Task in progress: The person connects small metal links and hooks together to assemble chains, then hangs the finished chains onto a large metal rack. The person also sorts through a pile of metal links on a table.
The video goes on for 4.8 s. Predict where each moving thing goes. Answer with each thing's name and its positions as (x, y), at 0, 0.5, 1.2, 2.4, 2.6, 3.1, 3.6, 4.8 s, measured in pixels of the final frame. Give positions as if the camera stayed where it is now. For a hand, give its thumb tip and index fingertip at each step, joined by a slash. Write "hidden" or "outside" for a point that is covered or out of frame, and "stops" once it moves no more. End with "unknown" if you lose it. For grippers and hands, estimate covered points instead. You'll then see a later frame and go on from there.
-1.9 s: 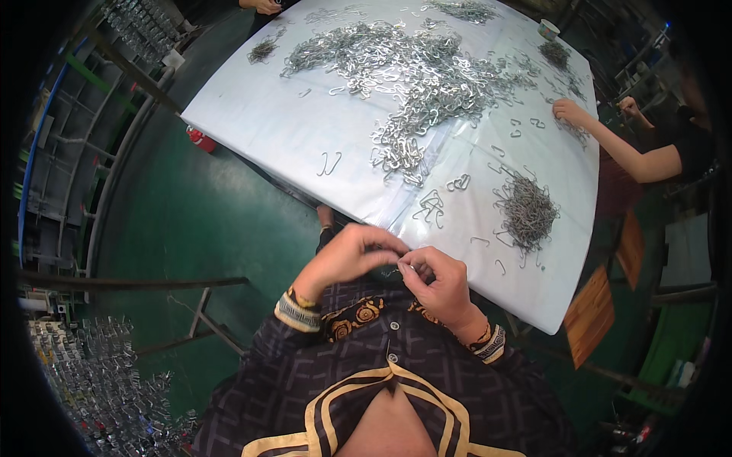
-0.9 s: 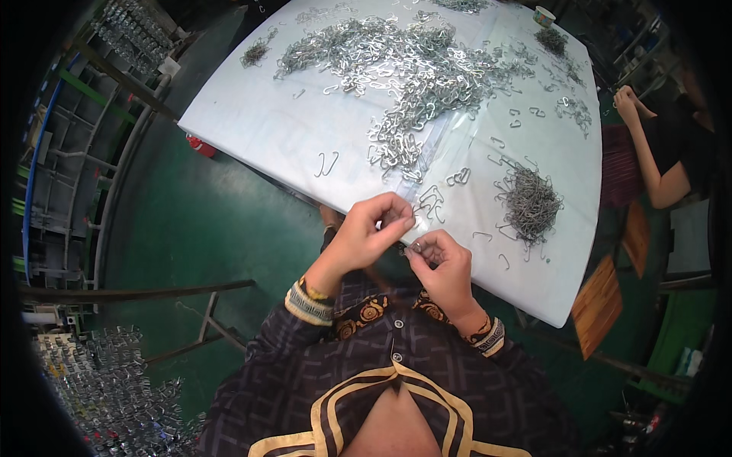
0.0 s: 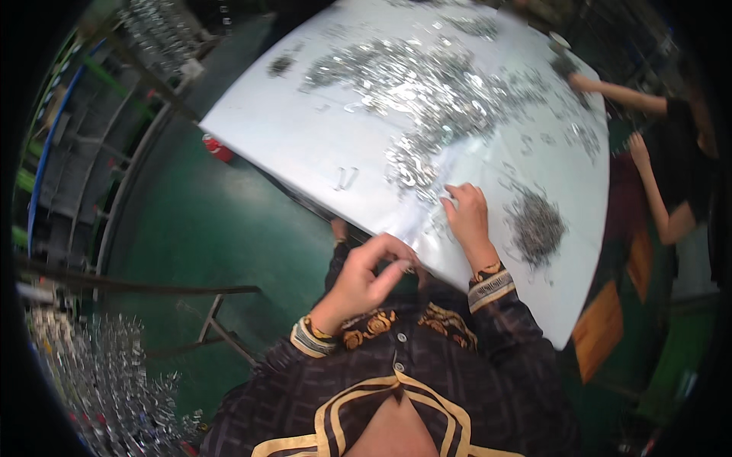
flat silver link: hidden hidden (430, 215) (409, 259) hidden hidden hidden hidden
left hand: (404, 264)/(404, 262) (406, 266)/(406, 262) (412, 262)/(413, 256) (409, 275)/(407, 265) (407, 277)/(406, 267) (398, 280)/(398, 273) stops
right hand: (445, 202)/(449, 192) (451, 192)/(455, 185) (439, 219)/(438, 206) (417, 259)/(414, 248) (413, 262)/(411, 253) (418, 254)/(416, 245) (413, 263)/(411, 254) (409, 271)/(406, 262)

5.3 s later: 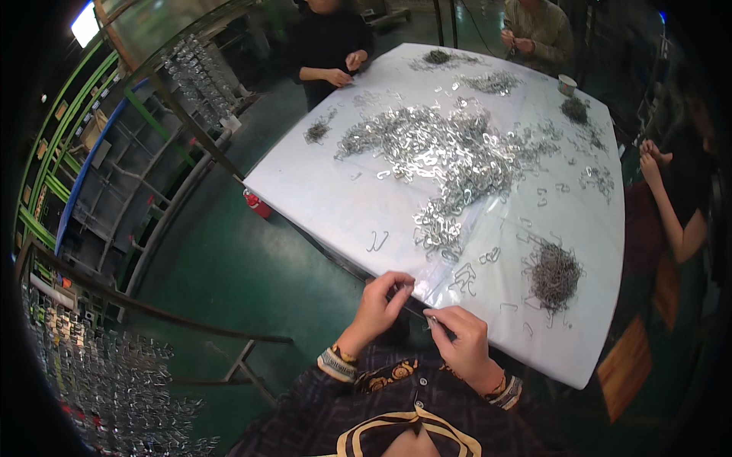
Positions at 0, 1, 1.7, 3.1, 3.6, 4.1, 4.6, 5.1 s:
long chain of metal links and hooks: (430, 323) (428, 322) (431, 312) (415, 318) (414, 318) (420, 322) (426, 318) (427, 312)
flat silver link: (494, 254) (494, 254) (494, 254) (497, 251) (497, 250) (483, 259) (437, 289) (432, 300)
left hand: (409, 288)/(409, 280) (456, 275)/(456, 272) (420, 275)/(419, 274) (405, 311)/(406, 308) (405, 313)/(406, 310) (413, 313)/(413, 310) (421, 314)/(420, 311) (421, 313)/(420, 308)
right hand: (433, 321)/(429, 312) (429, 325)/(427, 315) (432, 316)/(429, 306) (495, 260)/(502, 250) (497, 253)/(501, 249) (485, 256)/(483, 259) (441, 294)/(441, 288) (434, 308)/(434, 303)

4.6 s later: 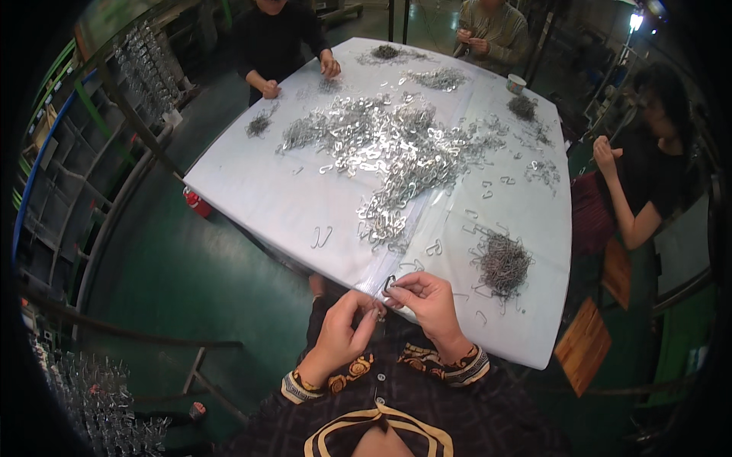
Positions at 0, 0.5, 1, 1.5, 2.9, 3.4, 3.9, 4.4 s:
flat silver link: (390, 284) (385, 296) (385, 305) hidden hidden hidden hidden hidden
left hand: (375, 311)/(374, 308) (375, 310)/(373, 304) (380, 320)/(377, 312) (384, 287)/(384, 282) (372, 299)/(370, 295) (372, 309)/(369, 306) (366, 311)/(365, 308) (362, 318)/(361, 314)
right hand: (394, 289)/(392, 283) (389, 303)/(387, 299) (389, 313)/(390, 308) (383, 326)/(386, 321) (390, 316)/(393, 312) (383, 320)/(388, 315) (394, 307)/(398, 298) (427, 254)/(439, 244)

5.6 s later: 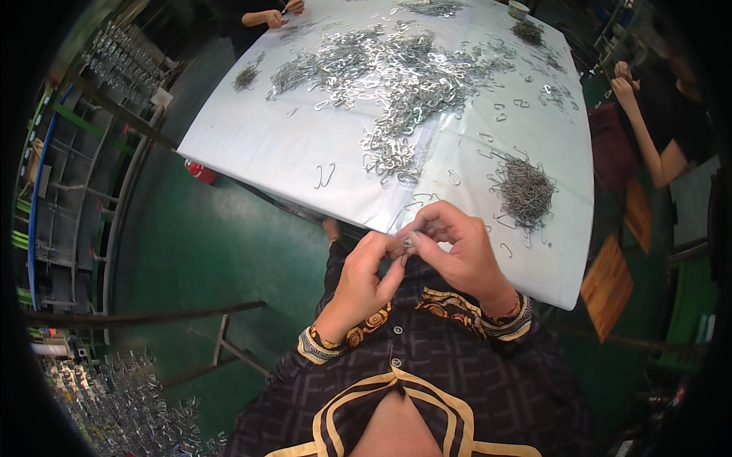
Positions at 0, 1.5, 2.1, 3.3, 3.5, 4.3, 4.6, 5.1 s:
long chain of metal links and hooks: (405, 251) (391, 275) (397, 250) (302, 245) (248, 274) (185, 437) outside outside
left hand: (400, 261)/(397, 251) (469, 232)/(469, 230) (373, 221)/(371, 218) (210, 231)/(205, 230) (120, 278)/(118, 275) unknown
right hand: (410, 236)/(413, 228) (410, 277)/(415, 262) (395, 247)/(398, 226) (386, 234)/(388, 195) (379, 238)/(370, 195) (379, 233)/(379, 186) (379, 232)/(380, 185) (383, 228)/(384, 183)

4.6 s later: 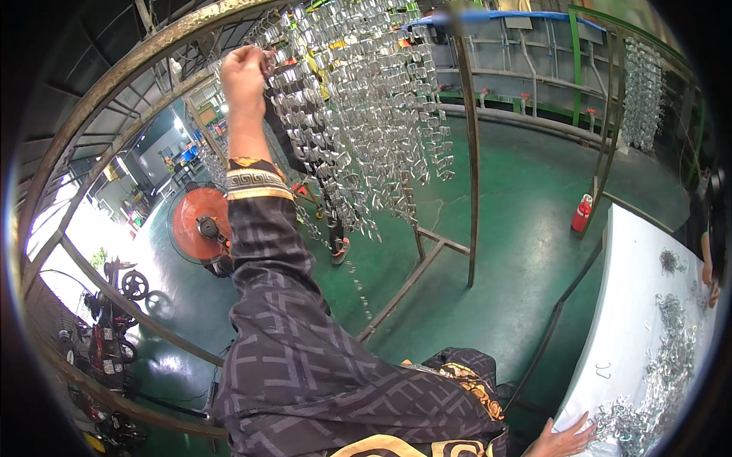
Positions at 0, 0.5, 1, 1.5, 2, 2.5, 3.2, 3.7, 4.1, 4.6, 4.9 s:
long chain of metal links and hooks: (315, 223) (277, 181) (282, 184) (294, 199) (294, 199) (294, 199) (302, 209) stops
left hand: (257, 48)/(256, 47) (212, 49)/(212, 50) (216, 50)/(221, 49) (205, 104)/(202, 106) (267, 248)/(268, 248) (346, 254)/(340, 251) (346, 259)/(343, 256) (347, 262)/(343, 260) (346, 264)/(343, 262) (341, 266)/(335, 262) (342, 266)/(330, 263)
right hand: (550, 415)/(587, 414) (551, 418)/(587, 417) (561, 423)/(593, 415) stops

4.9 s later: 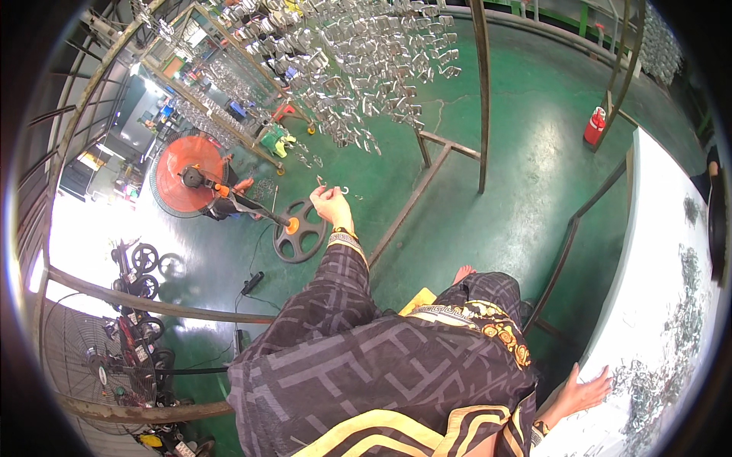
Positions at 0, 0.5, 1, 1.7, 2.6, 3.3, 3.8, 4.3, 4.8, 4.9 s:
short chain of metal links: (347, 192) (352, 193) (358, 186) (525, 222) (563, 360) (555, 380) (558, 386) (562, 382) stops
flat silver link: hidden hidden hidden hidden (581, 419) (587, 419) (586, 405) (572, 380) hidden hidden
left hand: (336, 188)/(322, 187) (342, 187)/(315, 178) (346, 179)/(318, 169) (524, 206)/(524, 190) (565, 352)/(578, 348) (554, 377)/(571, 374) (557, 383)/(576, 376) (557, 379)/(578, 371) (591, 388)/(593, 387) (589, 394)/(590, 392)

